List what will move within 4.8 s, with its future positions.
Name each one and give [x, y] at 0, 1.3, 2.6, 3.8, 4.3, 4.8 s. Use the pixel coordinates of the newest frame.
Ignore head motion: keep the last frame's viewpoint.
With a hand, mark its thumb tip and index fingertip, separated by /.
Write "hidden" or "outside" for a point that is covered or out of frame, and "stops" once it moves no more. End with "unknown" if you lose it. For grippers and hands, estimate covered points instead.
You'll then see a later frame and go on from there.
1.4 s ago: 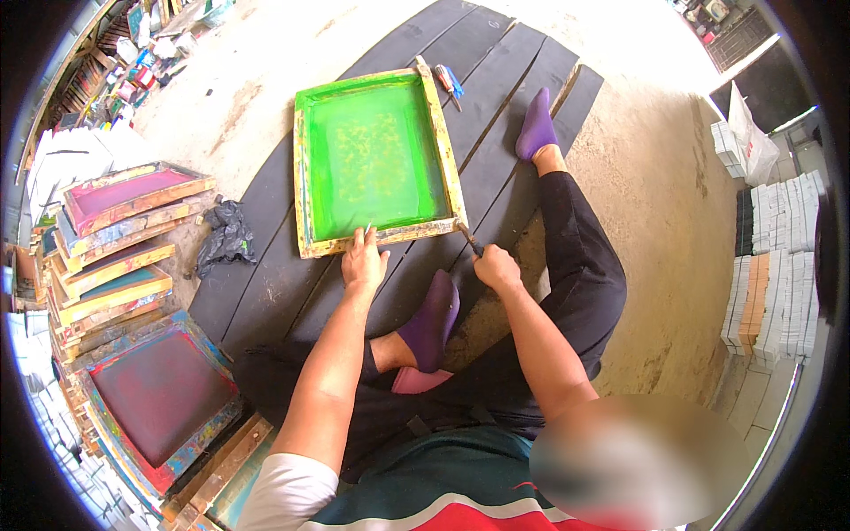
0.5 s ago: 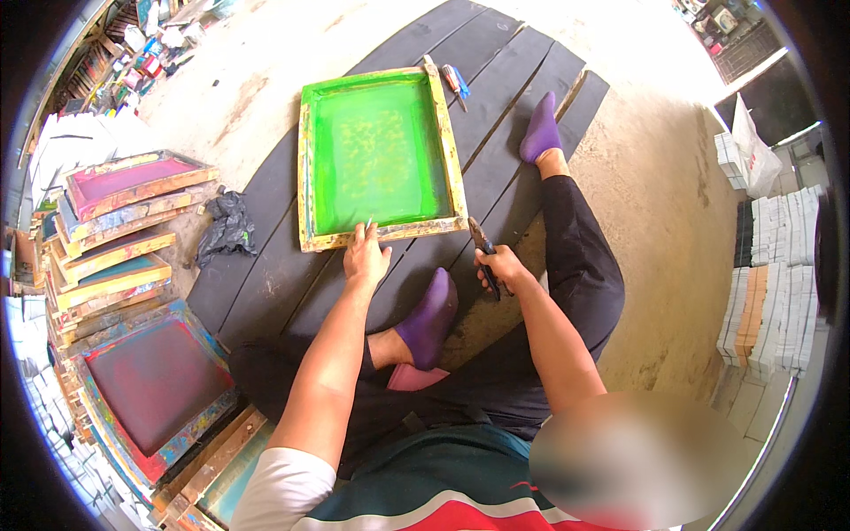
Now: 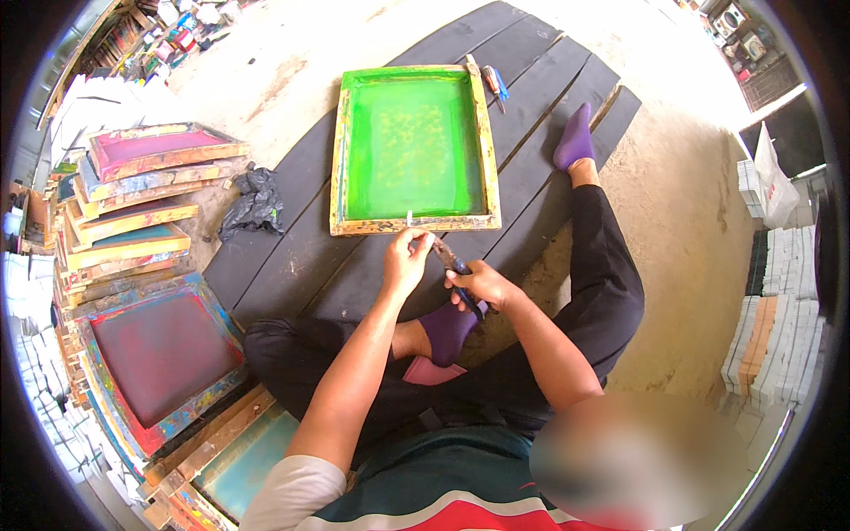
pliers with dark blue handles: [458, 269] [496, 252] [500, 247] [393, 275] [409, 287] [418, 254]
thin screwdriver: [408, 242] [327, 259] [403, 261] [327, 282] [420, 273] [522, 238]
left hand: [430, 235]/[427, 233] [348, 250]/[341, 252] [417, 253]/[415, 247] [319, 255]/[334, 268] [409, 269]/[428, 250] [433, 249]/[431, 243]
right hand: [447, 274]/[450, 285] [483, 257]/[493, 268] [493, 253]/[501, 259] [382, 280]/[397, 274] [421, 266]/[421, 271] [515, 232]/[518, 235]

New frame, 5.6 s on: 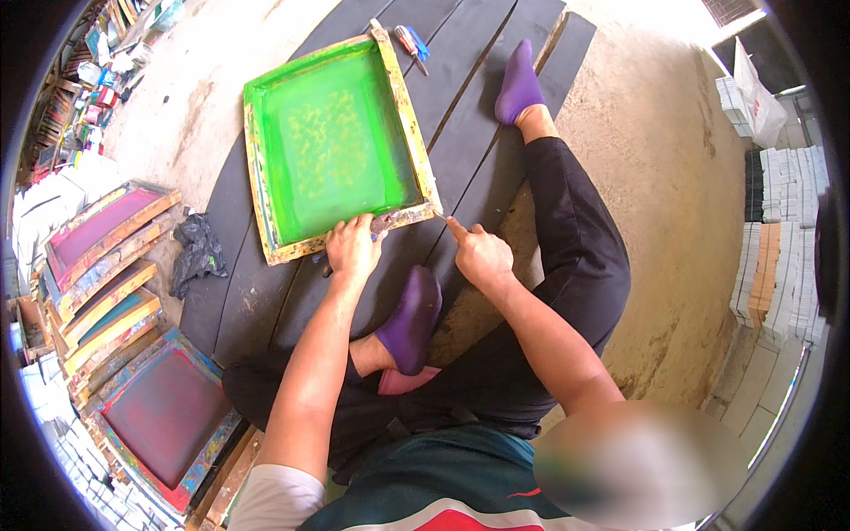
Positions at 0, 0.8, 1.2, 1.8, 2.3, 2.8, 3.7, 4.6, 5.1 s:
pliers with dark blue handles: [359, 244] [357, 240] [358, 238] [357, 238] [375, 295] [372, 292] [442, 248] [454, 236] [445, 244]
thin screwdriver: [465, 231] [469, 221] [467, 220] [466, 234] [385, 267] [367, 272] [341, 257] stops
left hand: [382, 233]/[369, 216] [383, 232]/[369, 215] [384, 232]/[369, 215] [383, 230]/[365, 215] [346, 256]/[377, 269] [340, 261]/[376, 249] [360, 254]/[325, 226] [363, 258]/[335, 228] [361, 246]/[340, 230]
right hand: [460, 242]/[453, 223] [461, 228]/[453, 218] [462, 222]/[454, 212] [462, 225]/[455, 227] [385, 270]/[390, 262] [368, 301]/[373, 288] [443, 242]/[430, 247] [448, 248]/[462, 256] [437, 255]/[450, 253]

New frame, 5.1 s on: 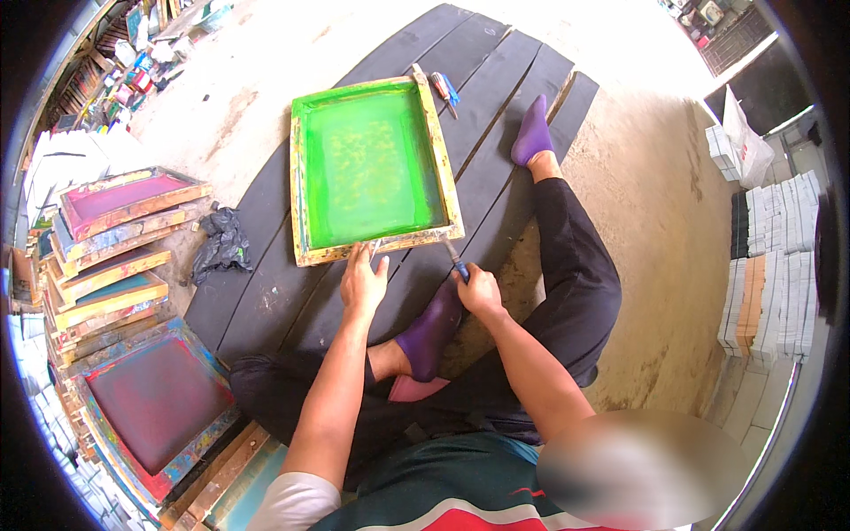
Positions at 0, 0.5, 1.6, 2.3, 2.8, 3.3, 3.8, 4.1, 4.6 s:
pliers with dark blue handles: [461, 267] [435, 288] [469, 264] [478, 258] [474, 258] [475, 253] [462, 266] [449, 282] [455, 288]
thin screwdriver: [368, 265] [381, 283] [282, 310] [305, 292] [316, 291] [335, 287] [372, 282] [398, 282] [396, 279]
left hand: [386, 260]/[368, 244] [392, 257]/[392, 264] [278, 289]/[284, 299] [304, 269]/[309, 280] [321, 270]/[325, 280] [342, 264]/[342, 275] [387, 261]/[387, 265] [414, 258]/[415, 263] [409, 252]/[409, 261]
right hand: [454, 275]/[464, 276] [430, 296]/[434, 302] [466, 255]/[455, 271] [475, 253]/[467, 266] [472, 252]/[461, 267] [468, 262]/[481, 276] [456, 274]/[470, 273] [447, 293]/[459, 294] [447, 293]/[453, 304]

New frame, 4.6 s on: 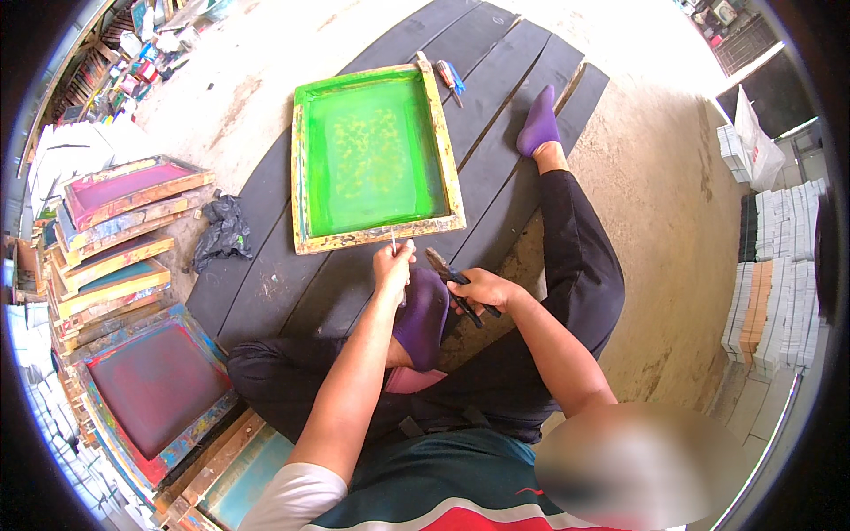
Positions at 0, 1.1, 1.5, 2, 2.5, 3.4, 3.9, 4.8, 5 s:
pliers with dark blue handles: [456, 280] [471, 258] [471, 256] [466, 256] [460, 265] [393, 295] [407, 282] [470, 254] [468, 252]
thin screwdriver: [397, 268] [310, 283] [340, 281] [365, 279] [378, 273] [343, 283] [323, 289] [319, 291] [333, 289]
left hand: [411, 241]/[410, 250] [309, 266]/[314, 269] [338, 264]/[345, 263] [365, 262]/[372, 262] [386, 252]/[390, 255] [352, 264]/[353, 270] [321, 268]/[325, 272] [321, 271]/[324, 281] [337, 269]/[341, 279]
right hand: [448, 285]/[453, 296] [457, 261]/[474, 271] [456, 259]/[473, 271] [458, 260]/[469, 270] [448, 265]/[449, 277] [381, 303]/[392, 306] [395, 290]/[403, 294] [455, 256]/[465, 265] [453, 254]/[465, 266]

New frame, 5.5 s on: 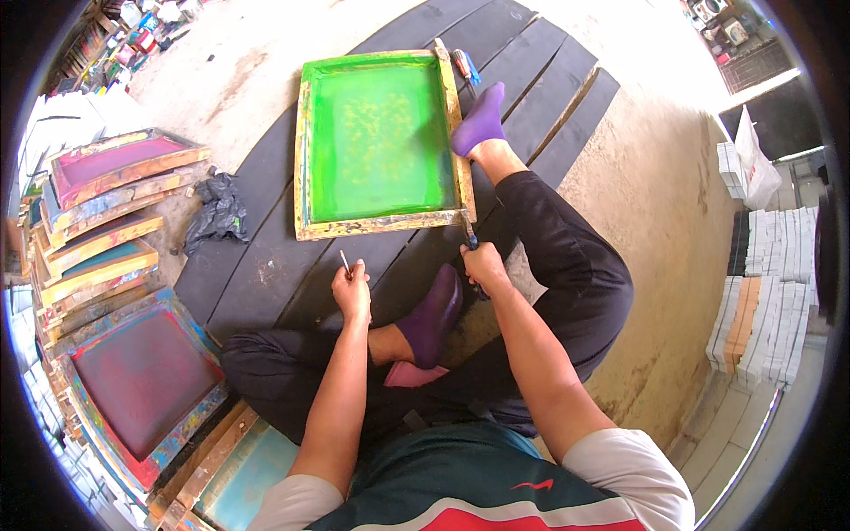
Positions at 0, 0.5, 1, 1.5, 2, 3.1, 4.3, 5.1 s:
pliers with dark blue handles: [473, 244] [454, 255] [429, 279] [465, 254] [461, 253] [409, 285] [465, 253] [416, 283]
thin screwdriver: [353, 281] [378, 265] [385, 262] [308, 273] [285, 278] [361, 266] [300, 279] [369, 266]
left hand: [359, 260]/[359, 270] [392, 246]/[392, 246] [395, 239]/[391, 250] [305, 251]/[312, 265] [280, 256]/[286, 265] [367, 248]/[365, 254] [300, 259]/[303, 266] [382, 250]/[381, 250]
right hand: [461, 247]/[469, 265] [442, 257]/[442, 271] [419, 279]/[421, 287] [452, 249]/[455, 264] [449, 252]/[451, 264] [401, 285]/[405, 292] [452, 251]/[454, 264] [408, 285]/[406, 296]

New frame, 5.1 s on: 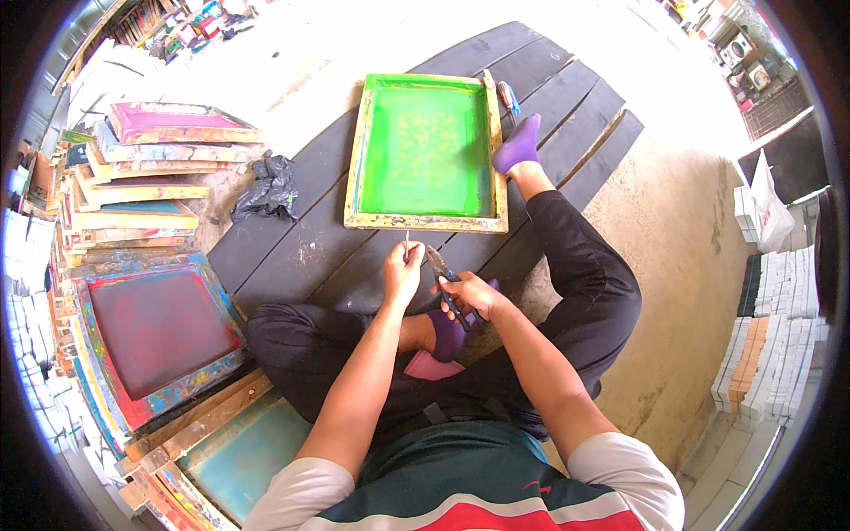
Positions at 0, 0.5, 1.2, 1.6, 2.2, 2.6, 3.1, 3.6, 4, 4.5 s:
pliers with dark blue handles: [448, 279] [462, 269] [486, 257] [485, 259] [488, 260] [454, 269] [428, 282] [484, 258] stops
thin screwdriver: [405, 260] [379, 259] [305, 267] [314, 265] [327, 260] [374, 256] [386, 262] [328, 265] [307, 261] [319, 267]
left hand: [420, 247]/[418, 247] [385, 238]/[384, 250] [307, 245]/[303, 256] [317, 243]/[317, 253] [332, 239]/[331, 252] [392, 244]/[391, 242] [402, 249]/[399, 252] [333, 245]/[334, 252] [310, 240]/[312, 248] [322, 243]/[323, 251]
right hand: [440, 279]/[436, 291] [454, 266]/[454, 276] [474, 254]/[478, 268] [473, 259]/[479, 275] [477, 257]/[476, 270] [442, 269]/[442, 279] [419, 281]/[421, 289] [474, 251]/[473, 265] [474, 249]/[476, 264] [476, 256]/[481, 272]

